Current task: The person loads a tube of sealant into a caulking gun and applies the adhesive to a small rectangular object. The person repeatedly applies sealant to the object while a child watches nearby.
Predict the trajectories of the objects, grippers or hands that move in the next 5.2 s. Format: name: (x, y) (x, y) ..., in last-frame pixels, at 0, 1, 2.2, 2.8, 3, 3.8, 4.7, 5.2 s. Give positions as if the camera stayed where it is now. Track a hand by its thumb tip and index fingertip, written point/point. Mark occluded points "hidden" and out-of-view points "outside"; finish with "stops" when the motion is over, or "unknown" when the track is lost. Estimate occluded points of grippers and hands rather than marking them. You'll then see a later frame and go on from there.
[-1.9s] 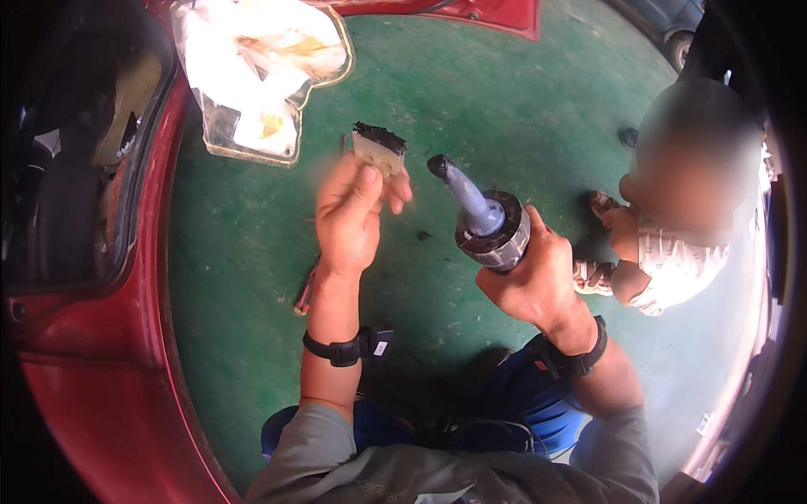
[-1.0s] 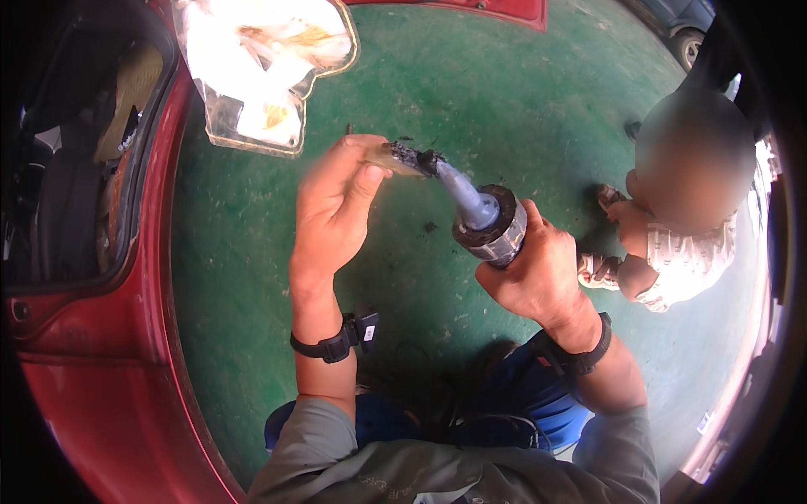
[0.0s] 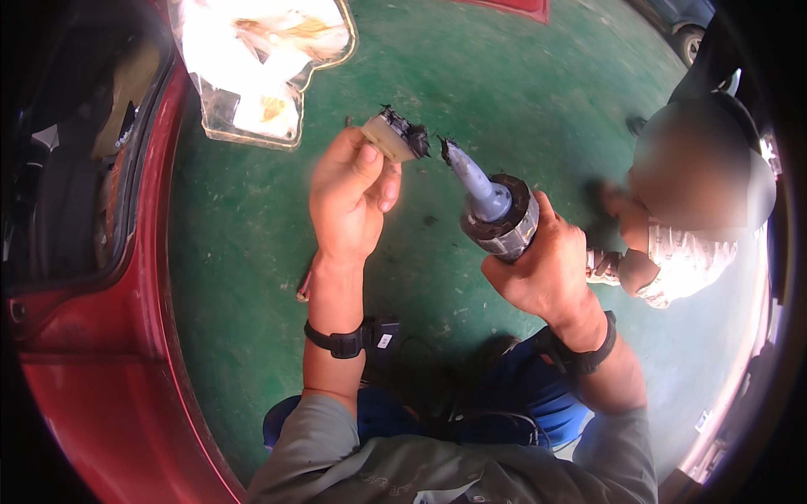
caulking gun with blue nozzle: (499, 217) (486, 222) (494, 223) (496, 226) (492, 229) (486, 235) (511, 217) (493, 234)
small white rectangular plastic clip: (395, 136) (397, 151) (417, 162) (396, 150) (399, 157) (403, 162) (350, 134) (356, 146)
left hand: (359, 143)/(383, 138) (365, 152)/(374, 138) (388, 162)/(395, 155) (360, 154)/(384, 144) (365, 162)/(388, 149) (372, 160)/(392, 141) (334, 157)/(356, 139) (362, 172)/(374, 149)
right hand: (503, 254)/(508, 199) (488, 258)/(510, 220) (491, 260)/(516, 215) (494, 263)/(502, 213) (488, 272)/(486, 222) (487, 275)/(485, 228) (499, 258)/(502, 208) (484, 273)/(481, 221)

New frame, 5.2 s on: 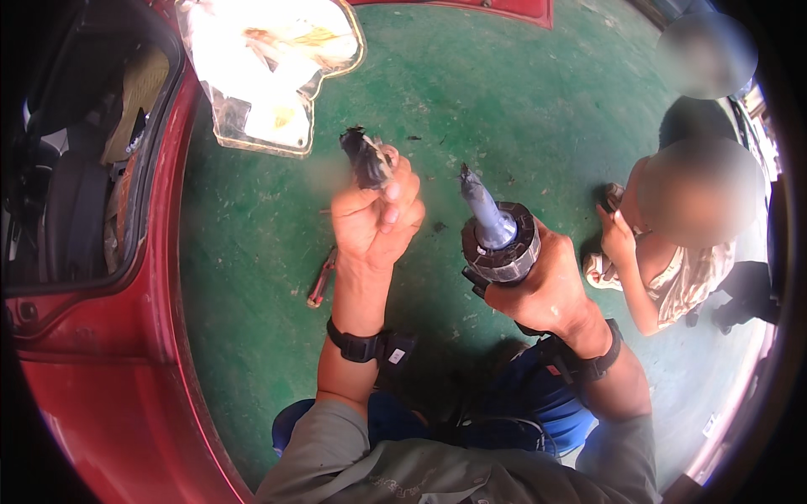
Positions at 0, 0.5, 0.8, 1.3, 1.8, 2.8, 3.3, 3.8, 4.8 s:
caulking gun with blue nozzle: (501, 242) (497, 243) (500, 244) (502, 231) (498, 234) (499, 218) (499, 230) (483, 242) (488, 227)
small white rectangular plastic clip: (366, 157) (415, 177) (420, 168) (427, 156) (367, 122) (413, 123) (405, 136) (417, 161) (412, 158)
left hand: (372, 183)/(384, 160) (376, 176)/(400, 155) (381, 168)/(398, 151) (393, 164)/(395, 155) (342, 144)/(362, 140) (387, 146)/(417, 144) (391, 151)/(416, 152) (395, 175)/(411, 166) (378, 159)/(380, 151)
right hand: (492, 281)/(489, 229) (492, 285)/(486, 233) (493, 283)/(500, 234) (497, 266)/(525, 221) (493, 266)/(509, 225) (497, 263)/(498, 225) (507, 294)/(491, 262) (498, 304)/(480, 274) (490, 259)/(508, 222)

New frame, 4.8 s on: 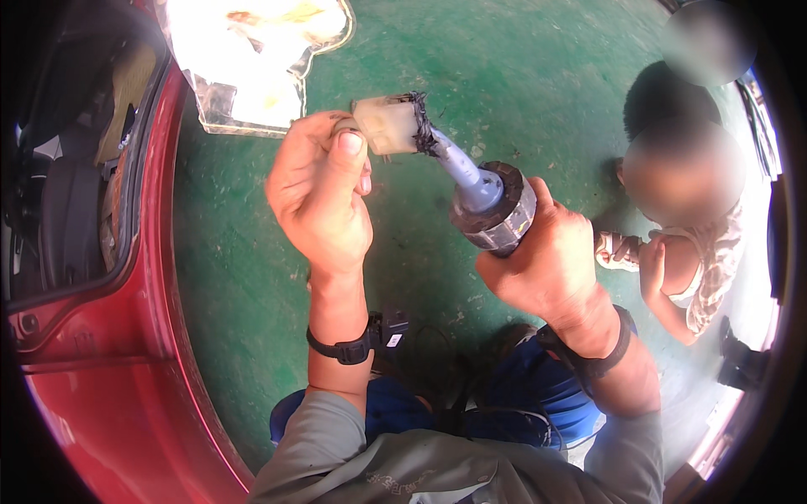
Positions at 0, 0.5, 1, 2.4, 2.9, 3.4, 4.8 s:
caulking gun with blue nozzle: (494, 207) (495, 207) (490, 219) (512, 211) (521, 202) (526, 197) (506, 227)
small white rectangular plastic clip: (391, 123) (378, 108) (387, 122) (411, 134) (413, 137) (372, 111) (401, 141)
left hand: (345, 127)/(352, 118) (331, 116)/(349, 112) (340, 125)/(346, 104) (359, 142)/(359, 131) (363, 137)/(362, 128) (323, 123)/(338, 109) (353, 134)/(376, 112)
right hand: (497, 245)/(519, 201) (495, 248)/(506, 200) (492, 264)/(486, 208) (508, 260)/(520, 204) (524, 238)/(542, 187) (534, 228)/(551, 170) (506, 272)/(501, 208)

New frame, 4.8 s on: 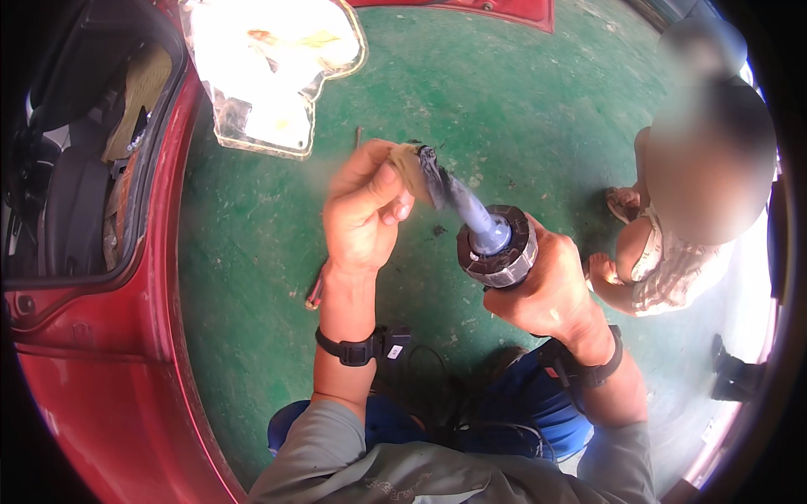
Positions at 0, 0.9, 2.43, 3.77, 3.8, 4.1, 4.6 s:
caulking gun with blue nozzle: (497, 247) (497, 233) (500, 233) (507, 240) (506, 241) (499, 243) (517, 241)
small white rectangular plastic clip: (417, 174) (410, 161) (379, 123) (423, 168) stops
left hand: (380, 166)/(398, 148) (368, 160)/(382, 157) (345, 150)/(371, 157) (385, 170)/(381, 156) (384, 172)/(382, 158) (375, 176)/(385, 161) (371, 165)/(371, 151)
right hand: (496, 284)/(493, 232) (500, 267)/(522, 222) (501, 269)/(525, 223) (508, 276)/(528, 237) (508, 278)/(529, 240) (502, 283)/(525, 244) (507, 280)/(519, 229)

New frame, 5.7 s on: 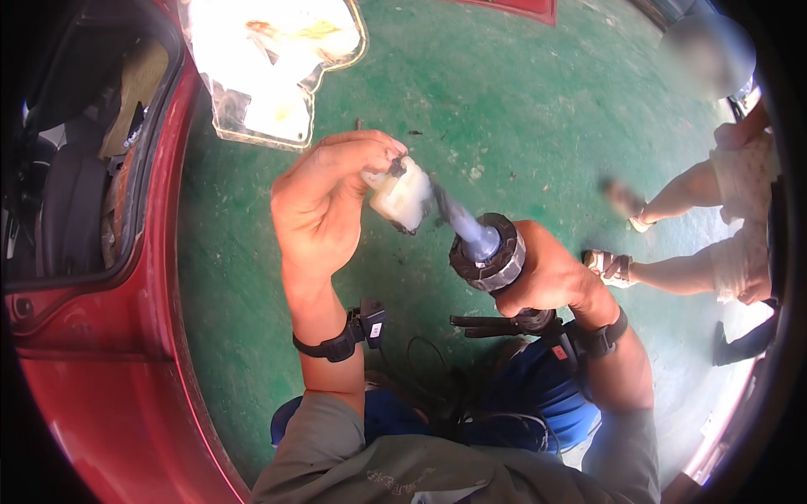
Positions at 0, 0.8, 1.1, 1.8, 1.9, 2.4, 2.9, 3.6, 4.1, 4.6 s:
caulking gun with blue nozzle: (488, 252) (480, 280) (497, 239) (501, 231) (499, 231) (502, 228) (503, 226) (510, 223) (518, 214) (514, 214)
small white rectangular plastic clip: (402, 195) (397, 176) (414, 152) (432, 159) (431, 161) (426, 166) (419, 144) (436, 144) (451, 140) (444, 137)
left hand: (369, 165)/(384, 158) (363, 150)/(370, 137) (380, 147)/(389, 132) (388, 151)/(403, 146) (389, 151)/(402, 147) (386, 154)/(397, 149) (376, 140)/(396, 135) (396, 144)/(415, 138) (413, 147)/(421, 164) (407, 140)/(414, 164)
right hand: (501, 303)/(479, 266) (503, 322)/(467, 284) (496, 295)/(478, 239) (494, 279)/(484, 224) (494, 278)/(483, 224) (502, 260)/(505, 213) (509, 255)/(523, 217) (507, 259)/(520, 214) (520, 246)/(539, 204) (516, 247)/(534, 205)

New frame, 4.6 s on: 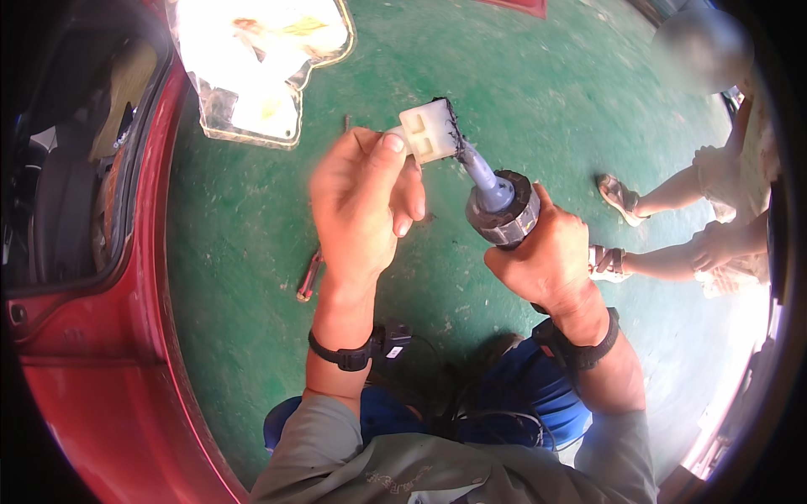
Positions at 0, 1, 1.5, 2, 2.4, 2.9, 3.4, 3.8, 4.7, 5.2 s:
caulking gun with blue nozzle: (503, 209) (494, 216) (512, 219) (505, 222) (502, 224) (506, 232) (496, 242) (493, 249) (498, 255) (489, 263)
small white rectangular plastic clip: (429, 131) (428, 124) (428, 147) (423, 157) (425, 163) (402, 159) (406, 178) (408, 191) (382, 181) (404, 205)
left hand: (390, 135)/(398, 159) (387, 137)/(411, 145) (382, 142)/(390, 125) (378, 151)/(387, 138) (376, 161)/(391, 145) (357, 152)/(361, 136) (370, 163)/(379, 147) (375, 174)/(382, 160) (353, 159)/(355, 146) (378, 182)/(389, 168)
right hand: (506, 242)/(523, 200) (498, 251)/(513, 215) (503, 257)/(506, 202) (509, 255)/(514, 207) (511, 255)/(520, 213) (511, 265)/(515, 220) (505, 275)/(509, 232) (504, 283)/(506, 240) (512, 291)/(501, 248) (507, 298)/(495, 253)

